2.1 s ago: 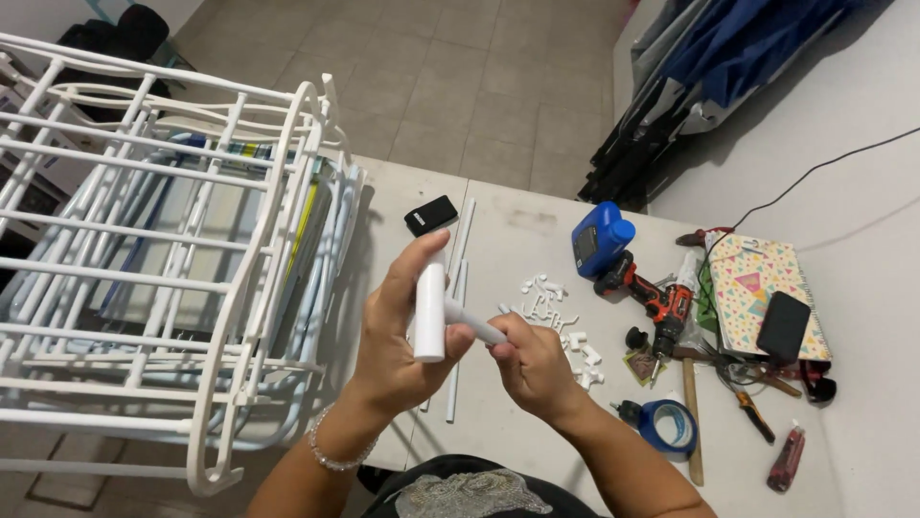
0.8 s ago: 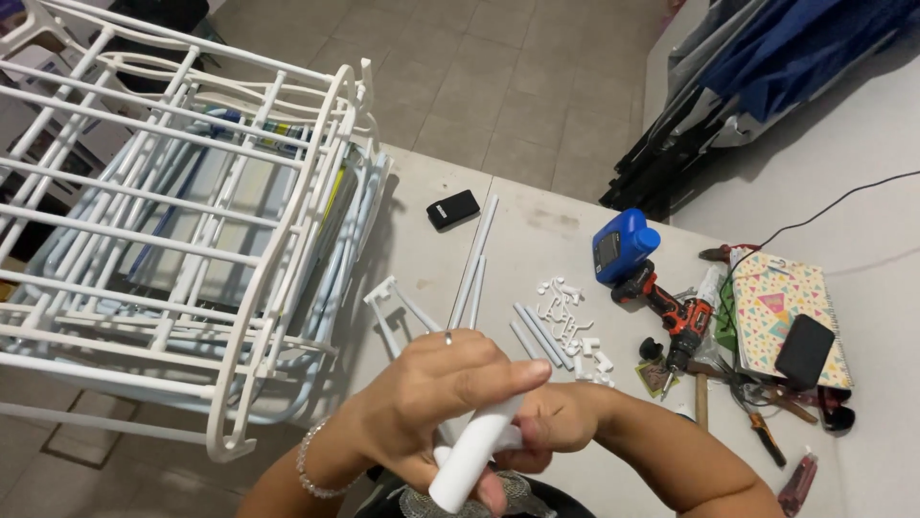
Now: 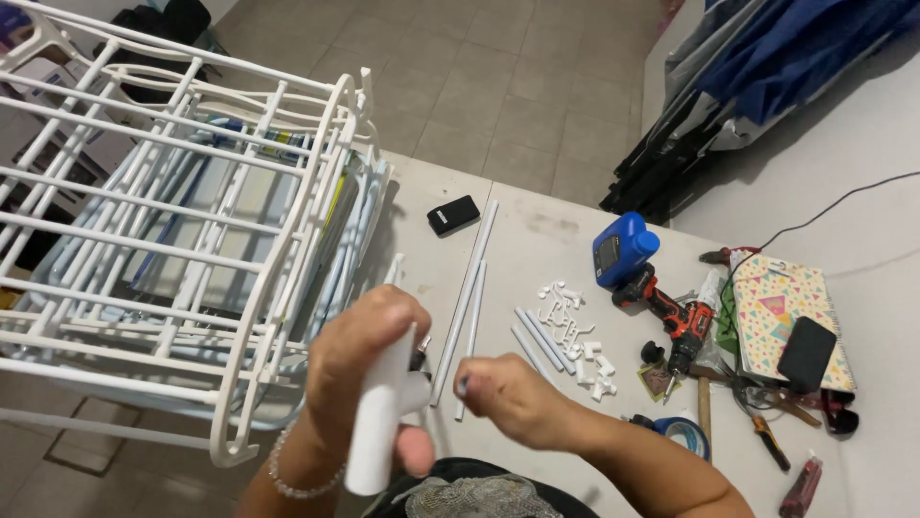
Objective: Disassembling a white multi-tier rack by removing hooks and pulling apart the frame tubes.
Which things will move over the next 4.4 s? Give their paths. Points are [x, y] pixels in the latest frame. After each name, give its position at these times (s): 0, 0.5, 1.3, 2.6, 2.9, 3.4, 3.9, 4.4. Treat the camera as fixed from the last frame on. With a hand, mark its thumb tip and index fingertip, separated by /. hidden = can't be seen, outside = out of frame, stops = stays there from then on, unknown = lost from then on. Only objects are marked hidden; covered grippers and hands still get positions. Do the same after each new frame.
white plastic multi-socket connector: [381, 410] [118, 444] [140, 389] hidden hidden hidden hidden hidden
white plastic multi-socket connector: [395, 270] [472, 276] [559, 314] [526, 350] [536, 375] [498, 431] [508, 442] [544, 325]
medium white tube: [464, 386] [495, 380] [500, 370] stops
long thin white rod: [365, 324] [331, 335] [360, 334] [437, 438] [489, 378] [263, 485] [465, 462] [458, 334]
long thin white rod: [350, 387] [334, 402] [377, 371] hidden [512, 386] [468, 458] [486, 420] [508, 373]
left hand: [429, 458]/[409, 317] [200, 494]/[195, 427] [126, 409]/[142, 322] [495, 408]/[510, 398] [514, 416]/[484, 405] [462, 426]/[450, 425] [468, 469]/[451, 486] [474, 365]/[461, 367]
right hand: [474, 368]/[474, 399] [510, 298]/[509, 292] [562, 290]/[553, 305] [514, 347]/[515, 354] [533, 382]/[514, 374] [465, 413]/[463, 415] [481, 466]/[489, 454] [517, 338]/[521, 335]

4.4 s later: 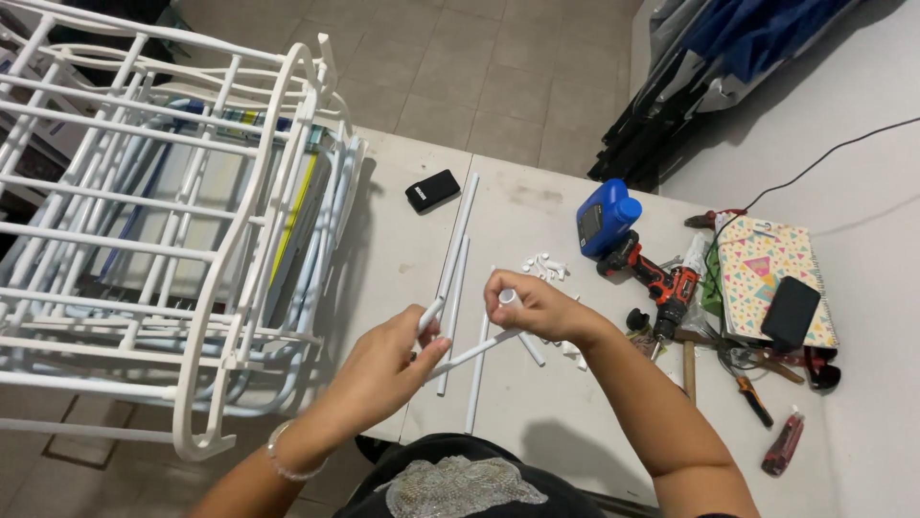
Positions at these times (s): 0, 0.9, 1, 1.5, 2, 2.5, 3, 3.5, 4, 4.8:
white plastic multi-socket connector: hidden hidden hidden [547, 240] [599, 289] [583, 289] [627, 306] [676, 315] [623, 317] [562, 308]
white plastic multi-socket connector: [509, 302] [680, 305] [711, 319] [644, 389] [574, 400] [562, 402] stops
long thin white rod: [430, 315] [498, 264] [502, 265] [442, 267] [435, 306] [419, 340] [371, 361] [486, 384] [401, 345] [469, 249]
long thin white rod: [463, 355] [487, 414] [514, 392] [487, 360] [451, 349] [447, 341] stops
left hand: [447, 345]/[435, 348] [497, 275]/[515, 302] [495, 288]/[516, 308] [264, 303]/[350, 297] [218, 321]/[282, 343] [194, 389]/[264, 402] [189, 376]/[127, 387] [463, 409]/[448, 411] [392, 355]/[405, 349] [446, 290]/[445, 276]
right hand: [490, 316]/[496, 313] [686, 296]/[662, 307] [720, 308]/[697, 323] [633, 356]/[629, 360] [568, 363]/[573, 378] [570, 344]/[567, 348] [608, 302]/[607, 306] [666, 299]/[672, 316] [621, 324]/[630, 317] [563, 311]/[569, 305]

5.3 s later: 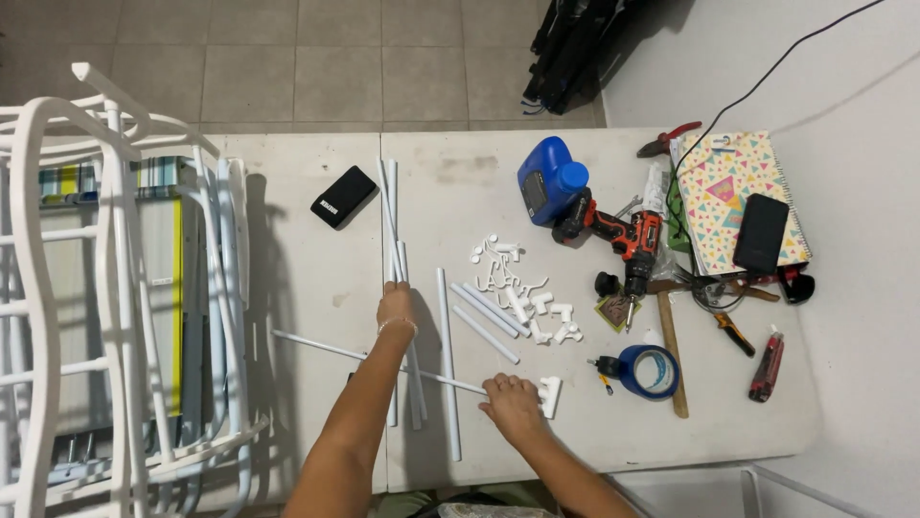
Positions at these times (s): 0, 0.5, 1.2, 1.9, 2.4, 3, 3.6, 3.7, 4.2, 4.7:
white plastic multi-socket connector: [549, 397] [581, 437] [712, 483] hidden hidden [464, 471] [493, 427] [507, 440] [548, 451] [514, 388]
long thin white rod: [402, 368] [427, 399] [520, 448] [617, 344] [511, 251] [392, 232] [338, 231] [299, 252] [132, 303] [405, 344]
medium white tube: [413, 338] [413, 338] [413, 338] [413, 338] [433, 342] outside stops
left hand: [400, 320]/[405, 293] [393, 306]/[403, 284] [386, 297]/[398, 284] [391, 311]/[396, 294] [421, 307]/[423, 294] [413, 326]/[441, 321] [380, 376]/[429, 415] [352, 374]/[408, 409] [201, 394]/[284, 401] [408, 395]/[401, 369]
right hand: [481, 402]/[489, 390] [502, 430]/[515, 427] [577, 460]/[607, 477] [736, 462]/[744, 464] [585, 388]/[572, 378] [510, 388]/[472, 380] [471, 414]/[474, 415] [476, 425]/[494, 421] [530, 442]/[541, 438] [500, 398]/[515, 382]

